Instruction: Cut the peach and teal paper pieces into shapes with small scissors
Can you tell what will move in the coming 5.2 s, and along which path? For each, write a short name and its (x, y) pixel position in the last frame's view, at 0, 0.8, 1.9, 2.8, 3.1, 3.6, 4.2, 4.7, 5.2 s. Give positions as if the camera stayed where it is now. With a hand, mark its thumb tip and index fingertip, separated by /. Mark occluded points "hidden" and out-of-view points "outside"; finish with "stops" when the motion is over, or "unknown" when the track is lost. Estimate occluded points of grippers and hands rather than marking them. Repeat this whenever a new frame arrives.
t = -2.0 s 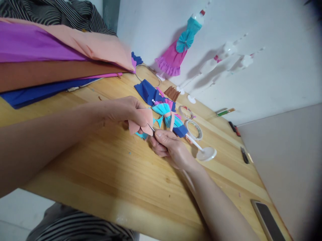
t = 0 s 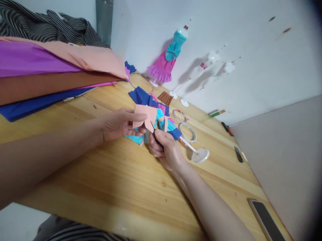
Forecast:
left hand: (150, 118)/(148, 120) (150, 121)/(148, 122) (149, 126)/(149, 127) (150, 127)/(149, 129) (149, 129)/(150, 130) (149, 128)/(149, 130) (148, 128)/(148, 132) (148, 128)/(147, 131) (147, 128)/(148, 129)

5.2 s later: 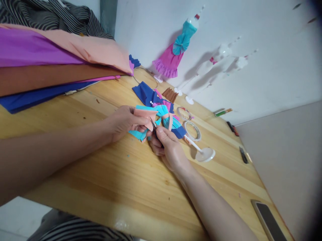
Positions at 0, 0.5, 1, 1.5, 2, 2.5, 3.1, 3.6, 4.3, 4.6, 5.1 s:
left hand: (151, 124)/(153, 126) (151, 124)/(153, 125) (151, 123)/(153, 125) (152, 124)/(152, 125) (152, 124)/(153, 124) (150, 114)/(150, 119) (152, 114)/(152, 119) (151, 121)/(153, 122) stops

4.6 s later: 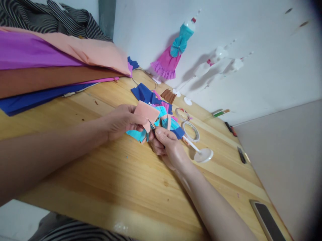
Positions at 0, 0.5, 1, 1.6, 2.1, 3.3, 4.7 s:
left hand: (148, 123)/(149, 122) (149, 125)/(150, 123) (150, 123)/(148, 124) (147, 123)/(145, 126) (149, 125)/(148, 129) (148, 125)/(144, 129) (146, 122)/(145, 125)

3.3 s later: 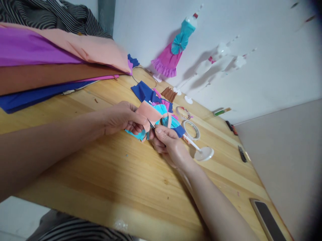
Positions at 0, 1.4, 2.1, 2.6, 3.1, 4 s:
small blue-handled scissors: (153, 127) (153, 126) (152, 127) (152, 127) (153, 126) (167, 124)
left hand: (148, 123)/(144, 127) (146, 120)/(145, 123) (146, 121)/(143, 124) (146, 123)/(141, 126) (146, 120)/(145, 124) (155, 121)/(155, 121)
right hand: (153, 127)/(153, 139) (153, 127)/(153, 138) (153, 127)/(152, 139) (153, 127)/(152, 139) (153, 127)/(152, 139) (152, 125)/(156, 130)

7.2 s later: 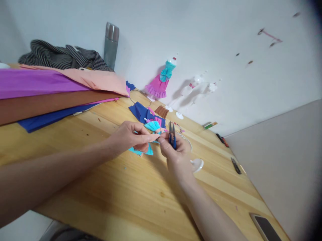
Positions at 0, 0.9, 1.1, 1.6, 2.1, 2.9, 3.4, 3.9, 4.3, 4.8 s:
layered peach and teal paper: (150, 139) (145, 148) (146, 139) (145, 137) (147, 131) (146, 131) (146, 128) (147, 130) stops
small blue-handled scissors: (173, 136) (166, 139) (172, 136) (172, 144) (171, 141) (167, 141) (163, 139) (160, 138) (157, 139) (154, 140)
left hand: (161, 137)/(150, 146) (151, 144)/(150, 146) (152, 127)/(148, 124) (155, 135)/(155, 138) (152, 130)/(145, 140) (152, 131)/(147, 143) (152, 126)/(147, 139) (151, 128)/(142, 138) (152, 128)/(143, 141) (151, 129)/(142, 142)
right hand: (161, 137)/(162, 141) (153, 142)/(157, 148) (158, 137)/(158, 144) (158, 141)/(158, 147) (163, 145)/(155, 143) (157, 143)/(151, 141) unknown

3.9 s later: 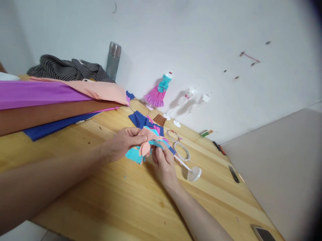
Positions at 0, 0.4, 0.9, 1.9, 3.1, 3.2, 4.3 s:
layered peach and teal paper: (147, 139) (146, 139) (146, 139) (144, 145) (148, 144) (148, 144) (148, 146)
small blue-handled scissors: (159, 146) (156, 147) (153, 148) (152, 149) (153, 150) stops
left hand: (151, 136)/(143, 146) (152, 137)/(144, 149) (151, 137)/(143, 151) (153, 140)/(149, 148) (156, 147)/(151, 150) (156, 147)/(151, 150) (155, 146)/(150, 156)
right hand: (157, 147)/(150, 148) (152, 150)/(147, 154) (152, 152)/(149, 156) (149, 152)/(146, 159) unknown

